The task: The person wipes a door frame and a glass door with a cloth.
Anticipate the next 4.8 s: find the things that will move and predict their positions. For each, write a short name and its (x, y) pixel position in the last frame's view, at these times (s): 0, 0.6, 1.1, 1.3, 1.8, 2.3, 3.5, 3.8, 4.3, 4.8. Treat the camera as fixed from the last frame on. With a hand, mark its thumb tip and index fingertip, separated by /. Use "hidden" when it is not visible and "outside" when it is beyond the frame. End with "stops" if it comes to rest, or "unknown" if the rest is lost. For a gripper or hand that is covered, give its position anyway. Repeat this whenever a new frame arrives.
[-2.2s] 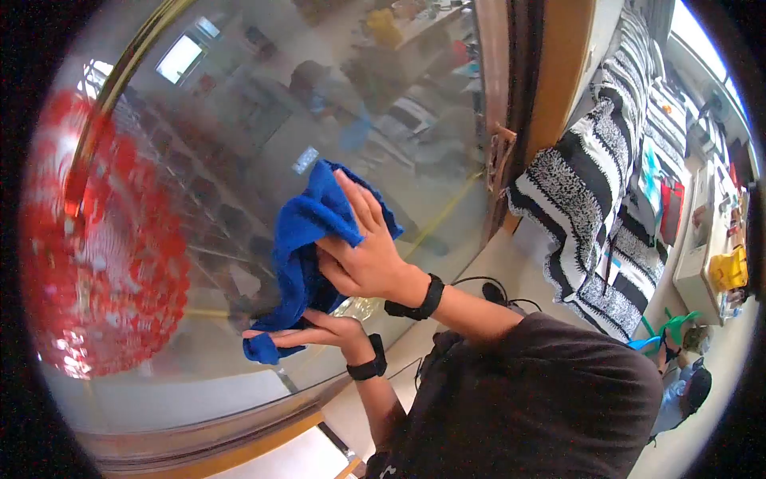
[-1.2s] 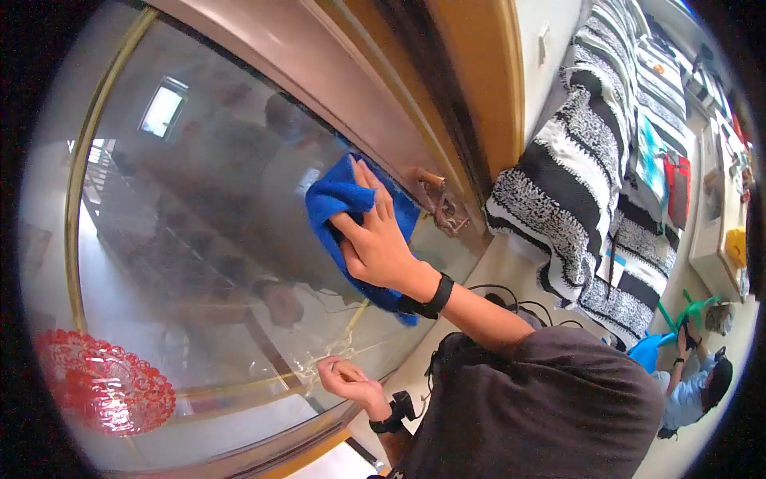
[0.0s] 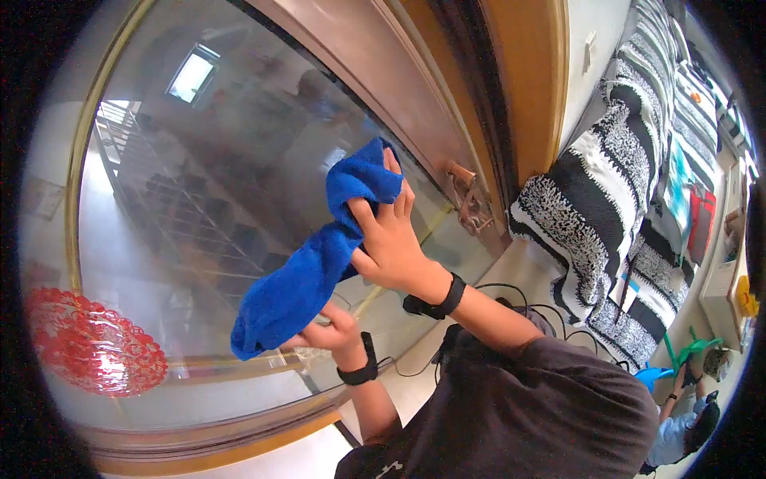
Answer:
blue cleaning cloth: (321, 254) (326, 237) (321, 242) (334, 249) (342, 253) (320, 261) (336, 250) (368, 239) (381, 247) (348, 275)
left hand: (314, 297)/(287, 292) (289, 306)/(277, 291) (296, 272)/(246, 279) (319, 273)/(273, 281) (329, 281)/(290, 284) (285, 307)/(255, 307) (328, 275)/(315, 264) (366, 274)/(357, 265) (375, 286)/(368, 279) (347, 297)/(323, 288)
right hand: (342, 242)/(344, 193) (361, 226)/(351, 183) (364, 230)/(363, 180) (368, 227)/(361, 187) (369, 230)/(363, 191) (375, 244)/(365, 200) (368, 230)/(396, 183) (384, 221)/(404, 186) (388, 228)/(403, 201) (345, 277)/(348, 249)

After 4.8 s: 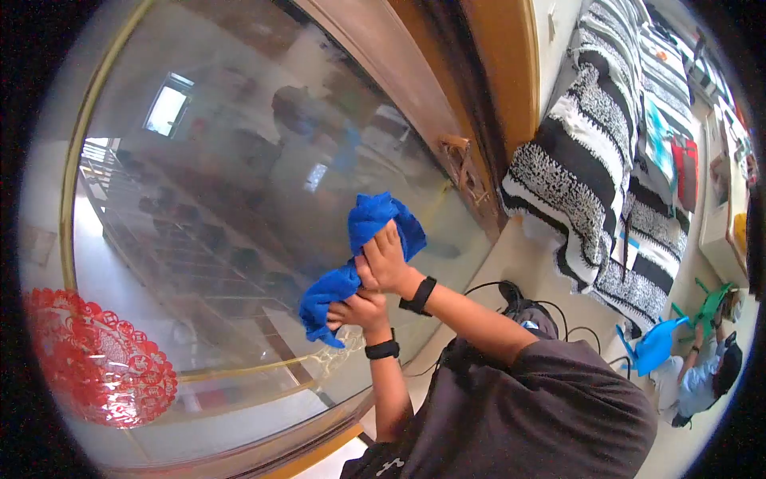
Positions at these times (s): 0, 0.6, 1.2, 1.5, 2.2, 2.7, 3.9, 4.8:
blue cleaning cloth: (359, 257) (359, 208) (387, 169) (409, 158) (428, 146) (435, 155) (273, 387) (267, 394)
left hand: (360, 282)/(334, 277) (376, 233)/(342, 213) (417, 194)/(387, 174) (435, 187)/(413, 163) (453, 179)/(441, 163) (468, 180)/(459, 164) (286, 393)/(277, 391) (284, 412)/(269, 409)
right hand: (357, 259)/(356, 227) (366, 211)/(376, 175) (392, 174)/(401, 149) (412, 157)/(423, 126) (430, 140)/(437, 117) (433, 148)/(442, 122) (267, 382)/(244, 374) (277, 382)/(256, 377)

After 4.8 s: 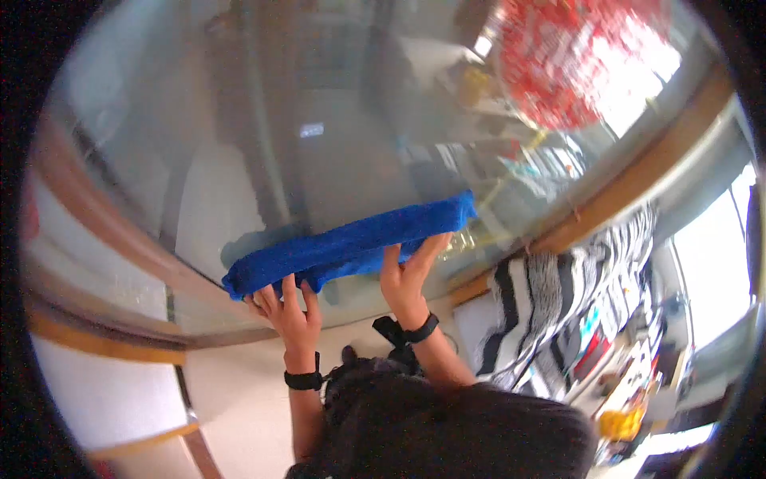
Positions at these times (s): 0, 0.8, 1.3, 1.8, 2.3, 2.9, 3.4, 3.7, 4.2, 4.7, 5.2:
blue cleaning cloth: (349, 245) (458, 220) (531, 212) (525, 220) (522, 226) (551, 201) (605, 173) (580, 192) (548, 221) (503, 252) (507, 277)
left hand: (304, 284)/(290, 265) (406, 267)/(381, 244) (495, 245)/(499, 222) (481, 257)/(491, 230) (484, 255)/(497, 232) (525, 231)/(527, 208) (569, 196)/(585, 180) (552, 208)/(560, 193) (518, 236)/(524, 226) (486, 260)/(486, 258) (495, 286)/(498, 279)
right hand: (396, 243)/(441, 220) (502, 223)/(517, 201) (556, 212)/(563, 197) (554, 216)/(557, 205) (547, 221)/(553, 208) (574, 201)/(580, 192) (631, 165)/(634, 164) (608, 178)/(609, 175) (568, 210)/(577, 204) (521, 242)/(525, 242) (516, 270)/(507, 267)

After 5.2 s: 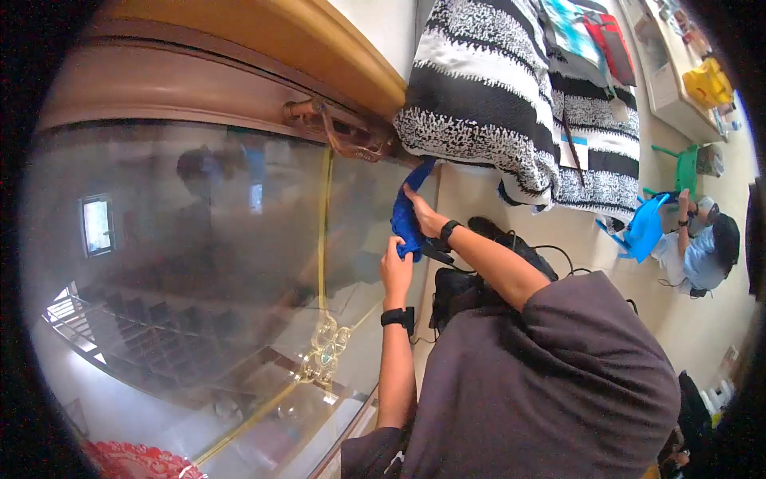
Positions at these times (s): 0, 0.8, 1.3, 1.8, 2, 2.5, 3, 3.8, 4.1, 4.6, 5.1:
blue cleaning cloth: (406, 216) (351, 331) (382, 372) (373, 385) (381, 387) (390, 349) (452, 143) (358, 135) hidden hidden outside
left hand: (407, 251)/(399, 241) (365, 347)/(360, 333) (372, 380)/(369, 374) (370, 397)/(367, 398) (353, 391)/(358, 390) (361, 368)/(368, 368) (342, 218)/(343, 196) (269, 166)/(295, 172) unknown
right hand: (407, 185)/(395, 204) (332, 328)/(339, 325) (378, 371)/(386, 358) (364, 389)/(371, 377) (386, 391)/(386, 378) (432, 319)/(429, 303) (439, 185)/(424, 168) (442, 45)/(424, 26) unknown

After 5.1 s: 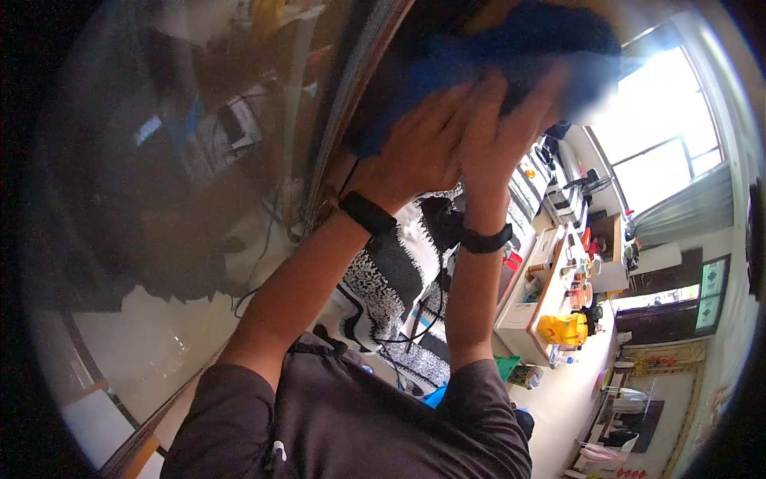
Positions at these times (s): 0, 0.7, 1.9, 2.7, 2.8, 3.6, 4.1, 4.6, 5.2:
blue cleaning cloth: (497, 66) (466, 95) (395, 174) (306, 322) (297, 355) (234, 467) hidden hidden hidden
left hand: (476, 139)/(481, 89) (446, 162)/(452, 122) (389, 211)/(381, 195) (298, 337)/(298, 333) (280, 354)/(270, 329) (218, 478)/(215, 469) unknown
right hand: (488, 76)/(556, 58) (449, 115)/(509, 102) (370, 195)/(386, 184) (314, 327)/(317, 319) (304, 351)/(301, 342) (260, 465)/(257, 462) unknown

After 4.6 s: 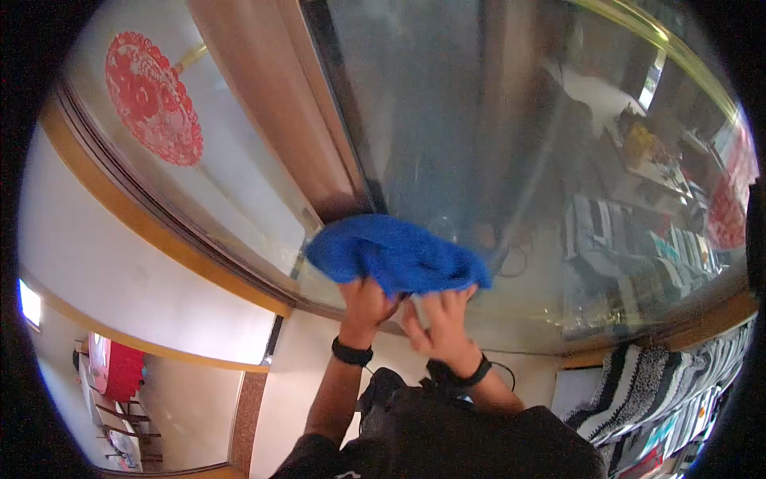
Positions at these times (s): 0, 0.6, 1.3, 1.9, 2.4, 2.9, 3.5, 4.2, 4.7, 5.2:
blue cleaning cloth: (395, 255) (237, 193) (235, 188) (267, 191) (242, 171) (278, 261) (305, 313) (481, 431) (563, 407) (644, 361)
left hand: (404, 282)/(403, 262) (249, 208)/(242, 193) (243, 228)/(236, 206) (277, 228)/(273, 209) (253, 227)/(253, 212) (274, 265)/(271, 256) (287, 291)/(281, 292) (444, 412)/(443, 404) (542, 400)/(544, 395) (628, 362)/(632, 354)
right hand: (409, 311)/(412, 291) (228, 231)/(222, 204) (218, 210)/(219, 180) (250, 192)/(258, 154) (210, 180)/(194, 141) (290, 273)/(284, 254) (309, 308)/(314, 314) (507, 439)/(510, 429) (581, 418)/(586, 403) (649, 369)/(657, 356)

